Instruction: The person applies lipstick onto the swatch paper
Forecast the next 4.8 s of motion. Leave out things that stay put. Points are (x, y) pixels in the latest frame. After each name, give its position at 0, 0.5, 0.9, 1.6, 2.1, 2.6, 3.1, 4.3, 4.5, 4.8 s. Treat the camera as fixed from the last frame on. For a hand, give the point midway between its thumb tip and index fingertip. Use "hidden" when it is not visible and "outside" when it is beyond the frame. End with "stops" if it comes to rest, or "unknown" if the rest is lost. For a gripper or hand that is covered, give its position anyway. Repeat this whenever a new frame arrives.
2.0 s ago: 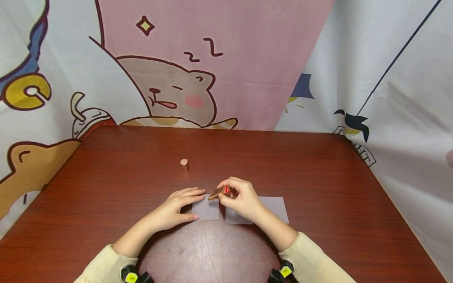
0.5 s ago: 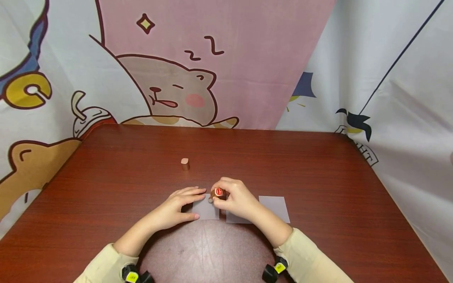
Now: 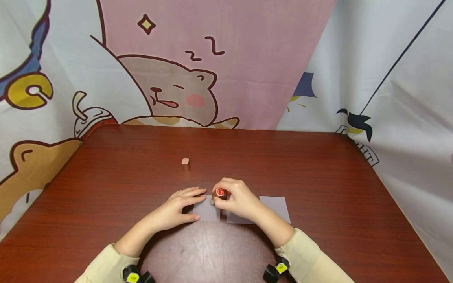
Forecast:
rose-gold tube of red lipstick: (217, 195) (218, 197) (220, 197) (216, 196) (217, 196) (218, 196) (218, 199) (233, 190) (236, 191) (240, 190)
right hand: (219, 198) (220, 200) (221, 199) (218, 199) (218, 200) (218, 202) (220, 204) (237, 188) (241, 188) (245, 188)

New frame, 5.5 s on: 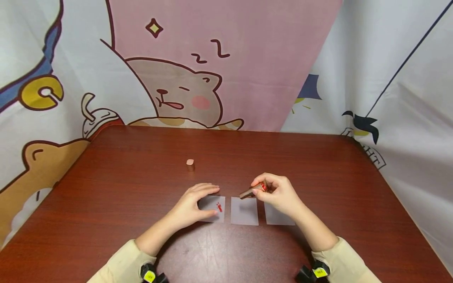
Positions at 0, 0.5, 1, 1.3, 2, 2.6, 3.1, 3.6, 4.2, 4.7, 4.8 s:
rose-gold tube of red lipstick: (253, 191) (256, 192) (256, 195) (256, 196) (254, 198) (253, 199) (252, 199) (252, 201) (256, 204) (262, 203) (262, 203)
left hand: (223, 202) (235, 205) (240, 206) (242, 207) (242, 207) (242, 208) stops
right hand: (259, 190) (261, 192) (258, 196) (257, 198) (255, 200) (253, 202) (252, 203) (254, 206) (257, 210) (264, 204) (265, 203)

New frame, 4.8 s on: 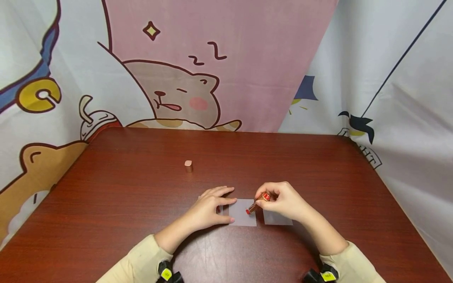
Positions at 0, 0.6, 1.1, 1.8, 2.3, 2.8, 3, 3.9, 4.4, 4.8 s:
rose-gold tube of red lipstick: (259, 203) (262, 201) (267, 198) (273, 195) (279, 193) (284, 192) (285, 192) (287, 194) (286, 196) (284, 197)
right hand: (262, 203) (266, 202) (273, 199) (278, 196) (283, 193) (288, 192) (290, 192) (291, 195) (288, 199) (286, 201)

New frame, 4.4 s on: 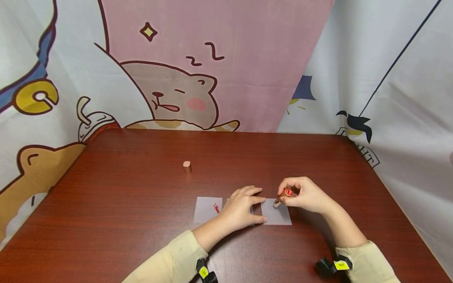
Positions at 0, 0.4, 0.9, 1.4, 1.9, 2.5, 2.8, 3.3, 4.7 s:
right hand: (286, 199) (284, 201) (283, 200) (284, 198) (283, 198) (282, 203) (284, 206) (291, 199) (298, 189)

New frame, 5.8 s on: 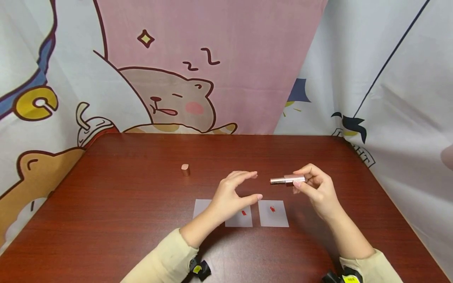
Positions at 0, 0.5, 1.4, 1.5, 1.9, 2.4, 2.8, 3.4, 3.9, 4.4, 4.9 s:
rose-gold tube of red lipstick: (287, 180) (289, 178) (283, 187) (282, 188) (277, 194) (274, 196) (269, 199) (266, 198) stops
left hand: (265, 186) (266, 183) (268, 184) (268, 185) (270, 190) (269, 194) (267, 195) (265, 194) stops
right hand: (300, 180) (301, 178) (297, 190) (296, 192) (291, 198) (288, 201) (282, 203) (276, 205) stops

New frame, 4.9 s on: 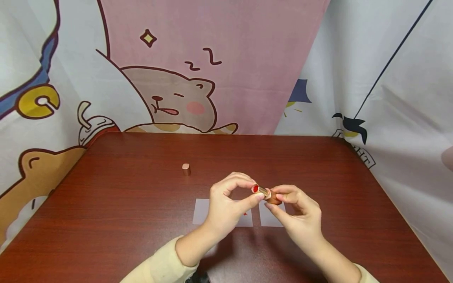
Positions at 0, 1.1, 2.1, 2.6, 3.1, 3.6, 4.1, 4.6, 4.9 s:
rose-gold tube of red lipstick: (267, 195) (265, 194) (270, 191) stops
left hand: (265, 192) (263, 190) (258, 182) (229, 156) (204, 141) (194, 142) (191, 149) (189, 157) (190, 162)
right hand: (278, 204) (277, 197) (278, 195) (281, 194) unknown

